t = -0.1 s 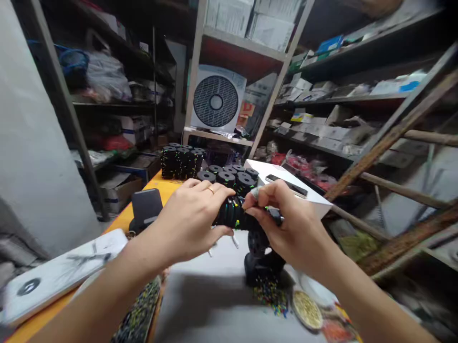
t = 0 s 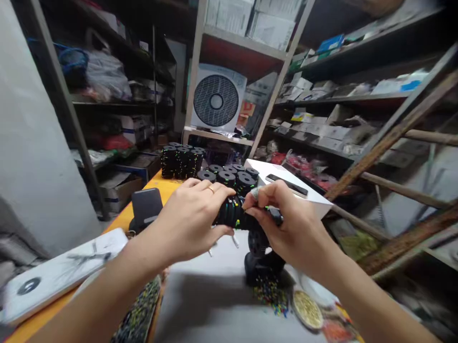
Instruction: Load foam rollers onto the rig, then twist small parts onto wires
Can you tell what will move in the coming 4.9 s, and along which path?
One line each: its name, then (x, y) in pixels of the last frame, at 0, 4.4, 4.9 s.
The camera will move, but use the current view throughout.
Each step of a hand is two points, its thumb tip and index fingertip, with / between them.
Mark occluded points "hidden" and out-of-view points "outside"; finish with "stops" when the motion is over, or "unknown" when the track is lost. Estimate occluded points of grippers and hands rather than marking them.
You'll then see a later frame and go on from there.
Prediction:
left hand: (230, 226)/(232, 196) (151, 200)/(160, 200) (167, 202)/(167, 204)

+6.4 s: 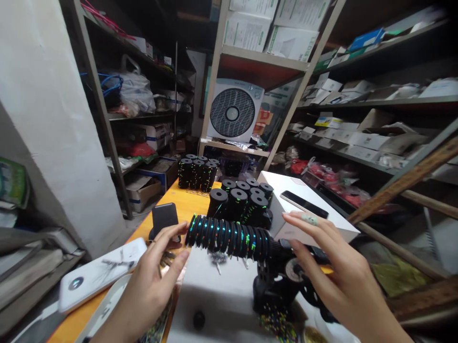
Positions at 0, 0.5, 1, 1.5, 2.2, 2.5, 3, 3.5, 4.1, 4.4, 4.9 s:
black foam roller stack with beaded wires: (229, 238) (226, 237) (229, 240) (230, 239) (73, 165) (142, 137) (178, 176) (182, 182) stops
bunch of thin wire loops: hidden hidden hidden hidden hidden (203, 194) (203, 194) (203, 194) (189, 193) (194, 187) (160, 157)
left hand: (183, 247)/(186, 227) (181, 244)/(186, 227) (183, 244)/(187, 225) (191, 247)/(187, 224) (16, 169)/outside (113, 123)/(110, 97) (176, 170)/(179, 162) (182, 179)/(185, 170) (168, 179)/(169, 170) (163, 182)/(163, 175) (160, 171)/(162, 164)
right hand: (298, 242)/(285, 221) (250, 265)/(225, 251) (276, 253)/(262, 231) (266, 258)/(258, 228) (115, 197)/(124, 163) (150, 159)/(160, 149) (175, 183)/(180, 178) (180, 190)/(185, 185) (189, 194)/(194, 190) (191, 191)/(197, 187) (160, 165)/(170, 161)

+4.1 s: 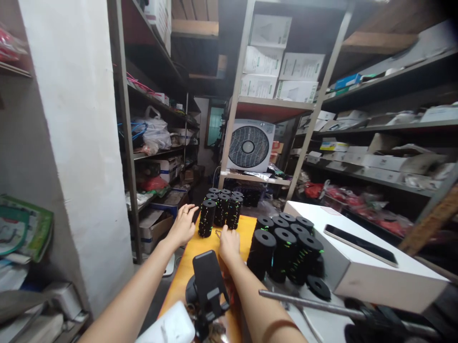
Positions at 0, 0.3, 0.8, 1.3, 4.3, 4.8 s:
black foam roller stack with green wires: hidden hidden hidden hidden (281, 210) (283, 176)
bunch of thin wire loops: (220, 233) (227, 227) (211, 202) (314, 148) hidden (350, 225)
left hand: (200, 219)/(200, 209) (195, 224)/(194, 215) (209, 216)/(207, 208) (303, 192)/(310, 182) (279, 219)/(281, 216) (275, 185)/(275, 182)
right hand: (218, 234)/(223, 229) (223, 231)/(228, 225) (207, 210)/(214, 203) (340, 146)/(324, 145) (289, 208)/(285, 204) (305, 169)/(297, 164)

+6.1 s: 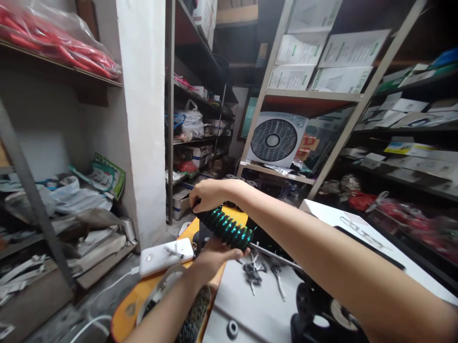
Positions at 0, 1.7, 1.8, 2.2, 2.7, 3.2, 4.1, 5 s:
black foam roller stack with green wires: (223, 227) (273, 254) (273, 254) (268, 251) (264, 246) (265, 246) (264, 249) (269, 251)
left hand: (236, 235)/(239, 230) (231, 241)/(239, 235) (231, 243)/(239, 237) (231, 233)/(234, 237) (240, 238)/(244, 228) (253, 242)/(251, 227) (252, 238)/(249, 226) (254, 250)/(255, 235)
right hand: (194, 211)/(192, 206) (334, 237)/(325, 212) unknown

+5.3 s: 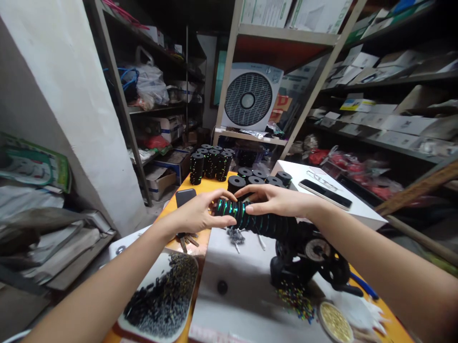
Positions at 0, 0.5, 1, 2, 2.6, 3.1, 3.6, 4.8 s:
black foam roller stack with green wires: (252, 218) (253, 217) (255, 216) (264, 218) stops
left hand: (236, 221)/(237, 204) (246, 226)/(243, 204) (246, 225)/(243, 208) (264, 229)/(257, 207) (274, 234)/(261, 204) (273, 235)/(265, 210) (272, 235)/(264, 209) (273, 232)/(264, 213)
right hand: (244, 210)/(234, 197) (257, 215)/(246, 204) (258, 224)/(249, 202) (267, 227)/(262, 221) (298, 198)/(283, 200) (285, 228)/(274, 212) (292, 208)/(283, 193) (280, 230)/(268, 212)

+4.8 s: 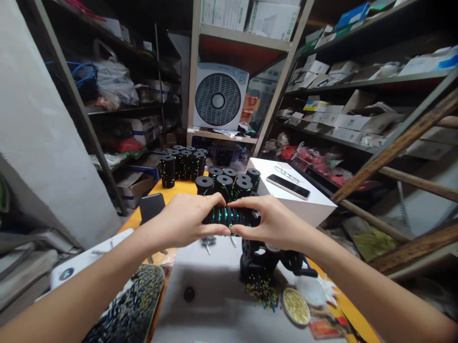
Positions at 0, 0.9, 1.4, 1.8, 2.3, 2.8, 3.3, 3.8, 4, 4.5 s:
left hand: (229, 231)/(223, 212) (231, 230)/(224, 211) (237, 226)/(229, 209) (236, 225)/(229, 209) (240, 224)/(229, 210) (243, 230)/(233, 210) (249, 229)/(238, 208) (248, 229)/(237, 210) (247, 229)/(235, 210) (247, 227)/(239, 208)
right hand: (235, 228)/(226, 211) (235, 222)/(229, 211) (258, 191)/(248, 187) (242, 224)/(233, 211) (274, 213)/(256, 199) (250, 226)/(241, 205) (249, 233)/(244, 208) (266, 222)/(247, 211) (247, 224)/(237, 208) (249, 234)/(245, 204)

